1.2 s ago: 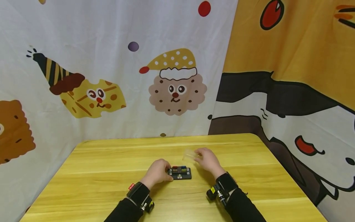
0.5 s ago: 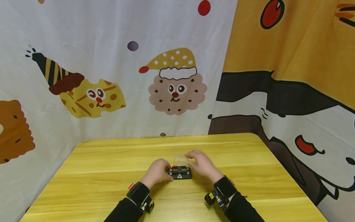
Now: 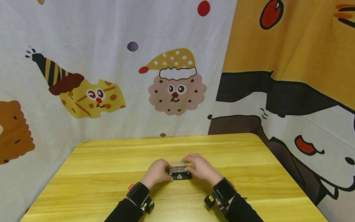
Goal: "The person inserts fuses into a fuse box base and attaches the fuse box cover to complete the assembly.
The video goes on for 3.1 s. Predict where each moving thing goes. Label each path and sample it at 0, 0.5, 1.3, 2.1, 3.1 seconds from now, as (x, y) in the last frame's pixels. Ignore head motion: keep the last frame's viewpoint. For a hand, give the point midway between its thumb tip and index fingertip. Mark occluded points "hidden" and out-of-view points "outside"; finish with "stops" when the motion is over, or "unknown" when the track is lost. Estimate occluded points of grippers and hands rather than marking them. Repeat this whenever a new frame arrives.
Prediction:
left hand: (173, 177) (173, 177) (174, 176) (175, 169) (175, 169)

